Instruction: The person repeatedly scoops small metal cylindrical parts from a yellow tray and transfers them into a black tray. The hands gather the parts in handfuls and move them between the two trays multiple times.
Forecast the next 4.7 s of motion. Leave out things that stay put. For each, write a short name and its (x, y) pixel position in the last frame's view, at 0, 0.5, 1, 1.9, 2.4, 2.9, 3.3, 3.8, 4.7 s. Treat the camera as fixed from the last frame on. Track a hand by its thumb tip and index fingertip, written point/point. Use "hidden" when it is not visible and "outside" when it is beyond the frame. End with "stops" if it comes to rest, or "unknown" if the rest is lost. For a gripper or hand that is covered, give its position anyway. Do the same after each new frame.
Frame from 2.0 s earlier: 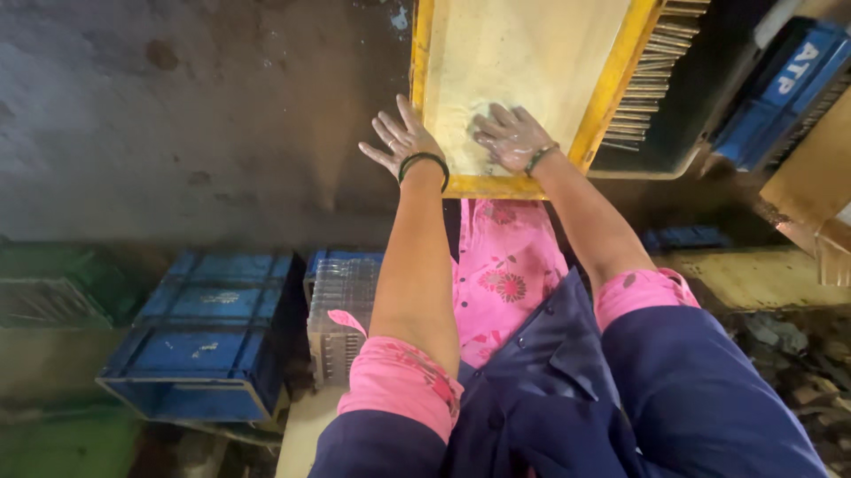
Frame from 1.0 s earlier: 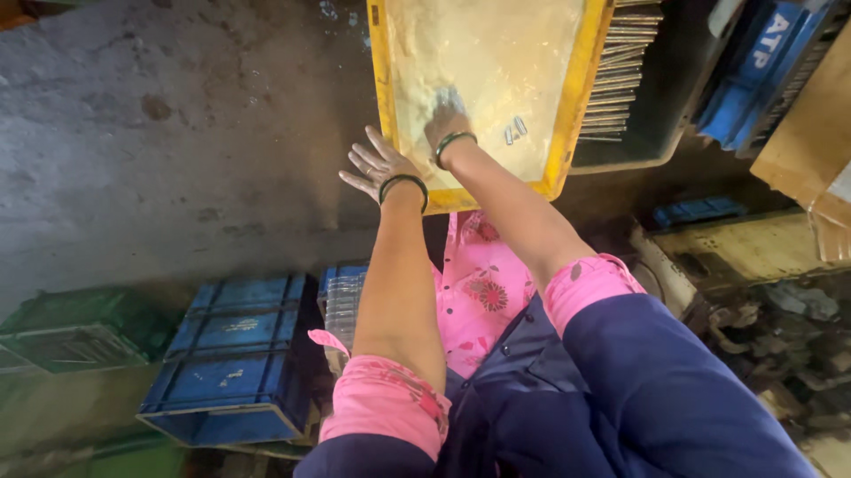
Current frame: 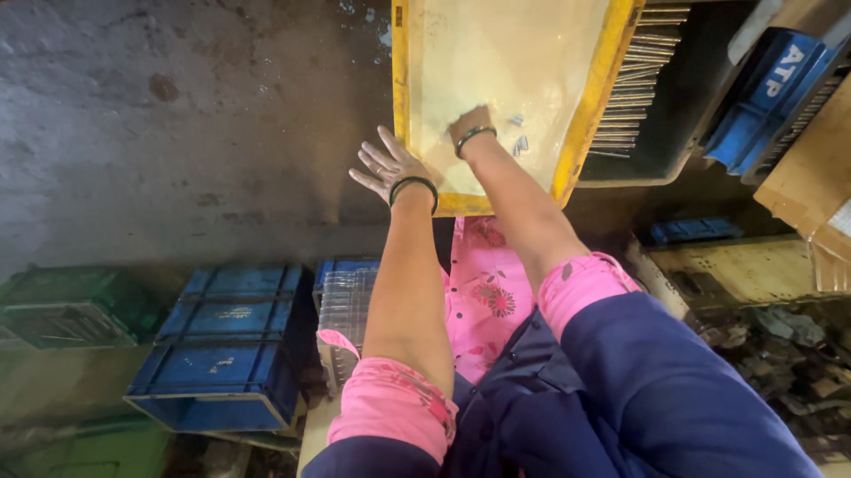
bunch of metal tubes: (463, 107) (467, 107) (543, 41) (543, 169) (634, 30) hidden hidden hidden hidden
left hand: (415, 165)/(376, 128) (406, 152)/(372, 117) (407, 159)/(375, 123) (416, 152)/(372, 118) (495, 164)/(469, 128) (467, 123)/(436, 97) (458, 120)/(434, 76) (444, 100)/(440, 97) (454, 113)/(450, 96)
right hand: (461, 137)/(462, 135) (482, 116)/(472, 103) (521, 22)/outside (534, 167)/(539, 142) (659, 40)/(650, 3) (601, 95)/(604, 64) (520, 111)/(520, 102) (508, 109)/(507, 109) (519, 124)/(525, 98)

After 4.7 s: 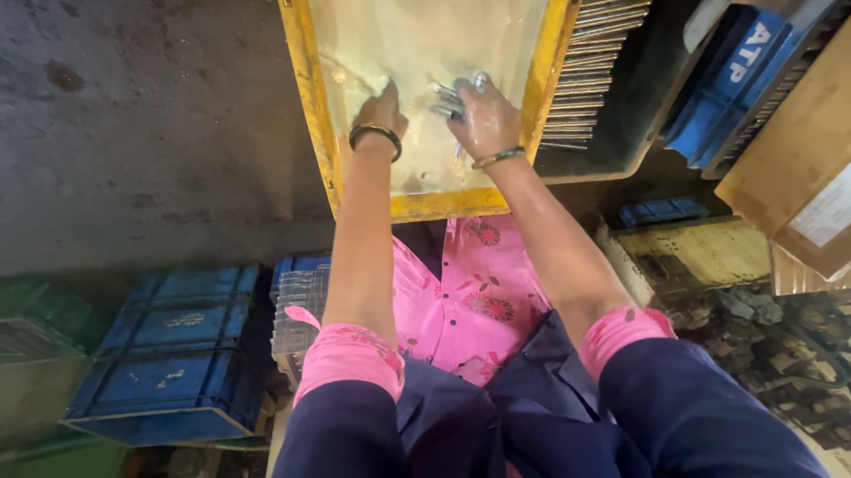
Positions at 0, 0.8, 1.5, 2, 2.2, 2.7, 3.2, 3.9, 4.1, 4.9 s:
bunch of metal tubes: (455, 98) (480, 116) (468, 44) (461, 156) (459, 154) (470, 134) (567, 90) hidden hidden hidden
small bunch of metal tubes: hidden (384, 76) (400, 42) (416, 138) (405, 144) (457, 128) (567, 90) hidden hidden hidden
left hand: (393, 111)/(388, 91) (397, 82)/(382, 64) outside (430, 151)/(415, 134) (418, 149)/(403, 136) (443, 137)/(472, 128) (469, 191)/(424, 154) (468, 219)/(450, 158) (469, 219)/(451, 158) (417, 162)/(369, 127)
right hand: (455, 122)/(460, 93) (477, 95)/(473, 84) (445, 7)/outside (441, 150)/(445, 131) (441, 164)/(448, 141) (461, 157)/(481, 112) (578, 109)/(568, 75) (603, 54)/(597, 46) (637, 44)/(622, 41) (435, 104)/(487, 63)

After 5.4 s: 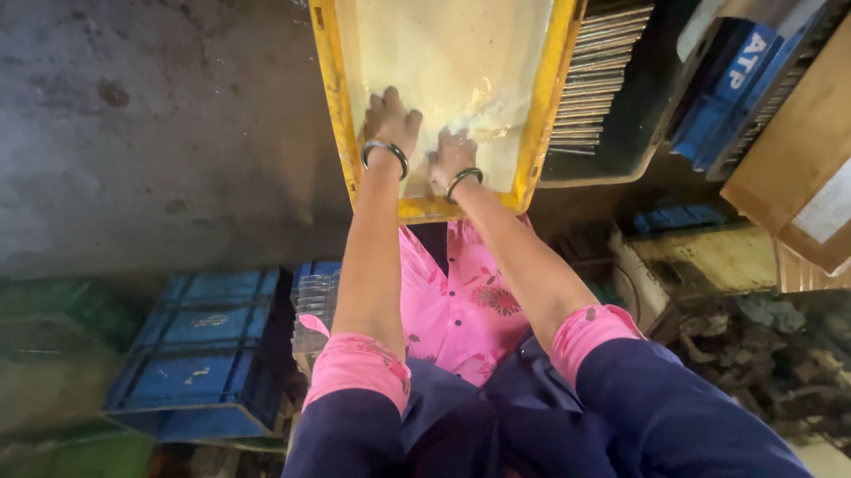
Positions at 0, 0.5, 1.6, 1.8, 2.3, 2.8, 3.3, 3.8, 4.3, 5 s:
large bunch of metal tubes: hidden hidden hidden hidden hidden (424, 81) (443, 75) (444, 110) (429, 124) (424, 70)
left hand: (418, 109)/(395, 93) (413, 94)/(386, 78) (400, 99)/(392, 93) (407, 103)/(390, 90) (408, 97)/(394, 96) (423, 104)/(376, 63) (421, 109)/(407, 85) (426, 125)/(437, 73) (421, 153)/(424, 81) (430, 77)/(418, 37)
right hand: (435, 159)/(445, 141) (460, 89)/(471, 106) (449, 87)/(450, 91) (441, 107)/(449, 109) (436, 77)/(438, 82) (427, 99)/(449, 53) (432, 98)/(444, 82) (433, 131)/(446, 93) (424, 167)/(449, 105) (421, 97)/(441, 74)

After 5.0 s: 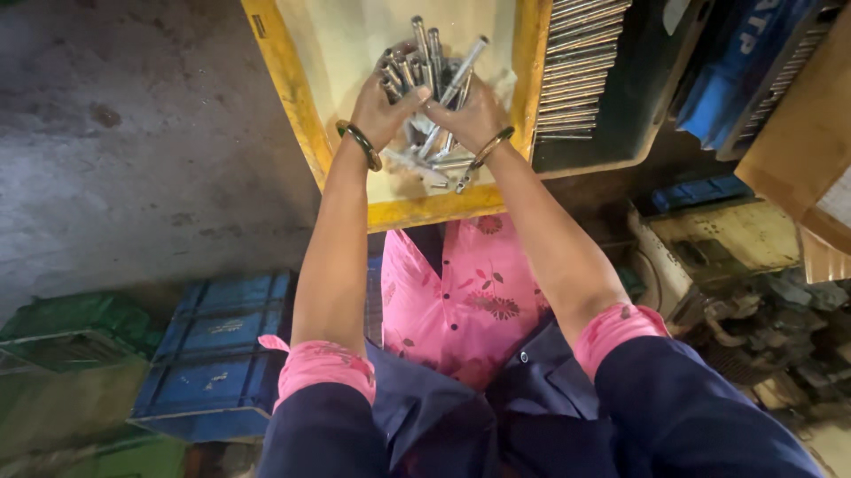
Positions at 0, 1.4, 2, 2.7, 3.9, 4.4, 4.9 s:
large bunch of metal tubes: (425, 80) (421, 164) (585, 148) (564, 147) (581, 136) (573, 142) (573, 142)
left hand: (431, 87)/(416, 46) (429, 179)/(402, 151) (578, 168)/(560, 149) (538, 197)/(513, 167) (545, 171)/(570, 152) (496, 231)/(479, 188) (503, 230)/(488, 186)
right hand: (425, 107)/(444, 80) (429, 187)/(439, 143) (591, 167)/(588, 110) (579, 152)/(570, 107) (625, 59)/(594, 60) (612, 30)/(626, 17) unknown

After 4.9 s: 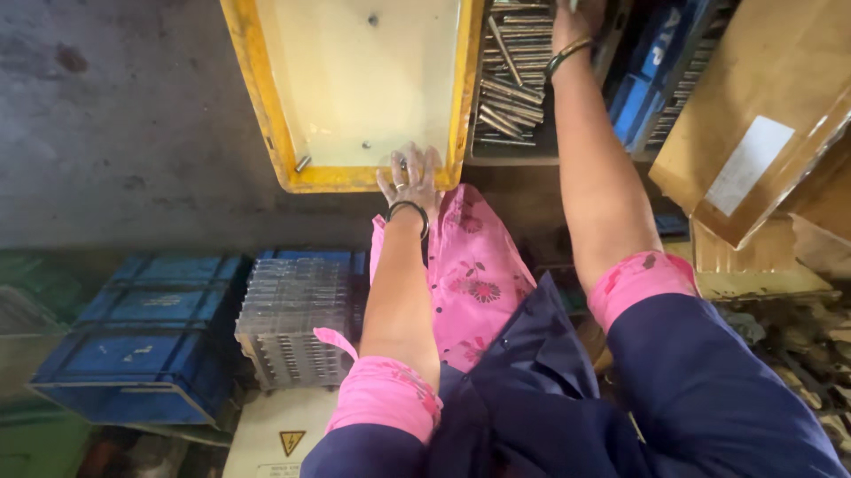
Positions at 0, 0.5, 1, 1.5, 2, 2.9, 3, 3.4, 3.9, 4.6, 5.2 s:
single metal tube: (504, 50) (504, 50) (539, 50) (528, 57) (550, 41) hidden hidden hidden hidden hidden hidden
left hand: (441, 195)/(431, 150) (444, 191)/(433, 146) (441, 190)/(433, 144) (439, 190)/(434, 143) (443, 189)/(435, 142) (445, 188)/(435, 141) (445, 188)/(435, 142) (446, 187)/(436, 140) (440, 187)/(436, 139) (448, 182)/(442, 136) (449, 176)/(446, 134)

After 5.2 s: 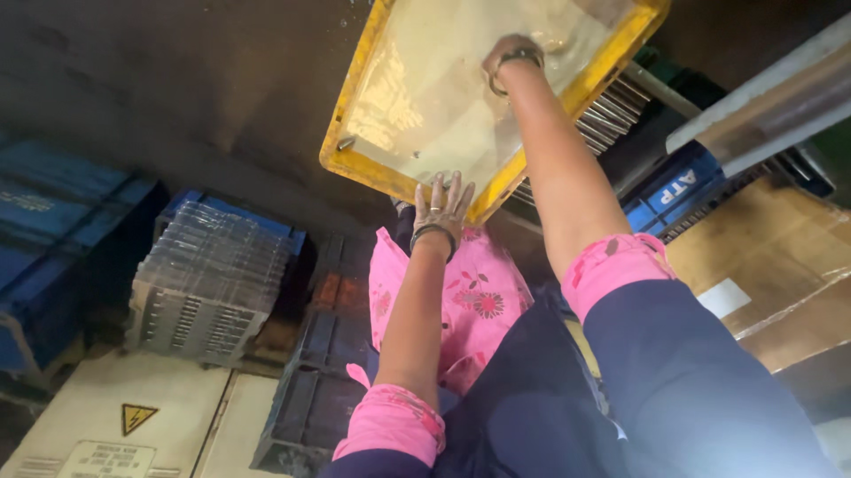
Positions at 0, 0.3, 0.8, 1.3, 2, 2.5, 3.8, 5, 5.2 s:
bunch of metal tubes: hidden hidden hidden hidden (488, 124) (508, 82) (533, 203) stops
left hand: (457, 220)/(472, 184) (457, 224)/(474, 187) (463, 234)/(474, 195) (430, 202)/(426, 158) (407, 171)/(395, 136) (406, 168)/(395, 132) (400, 171)/(392, 137) (410, 175)/(393, 130) (410, 174)/(390, 129)
right hand: (493, 68)/(500, 61) (503, 38)/(508, 33) (468, 62)/(473, 58) (465, 103)/(469, 100) (472, 121)/(505, 98) (510, 59)/(511, 51) (522, 226)/(542, 195) (508, 214)/(562, 188) (504, 221)/(542, 184)

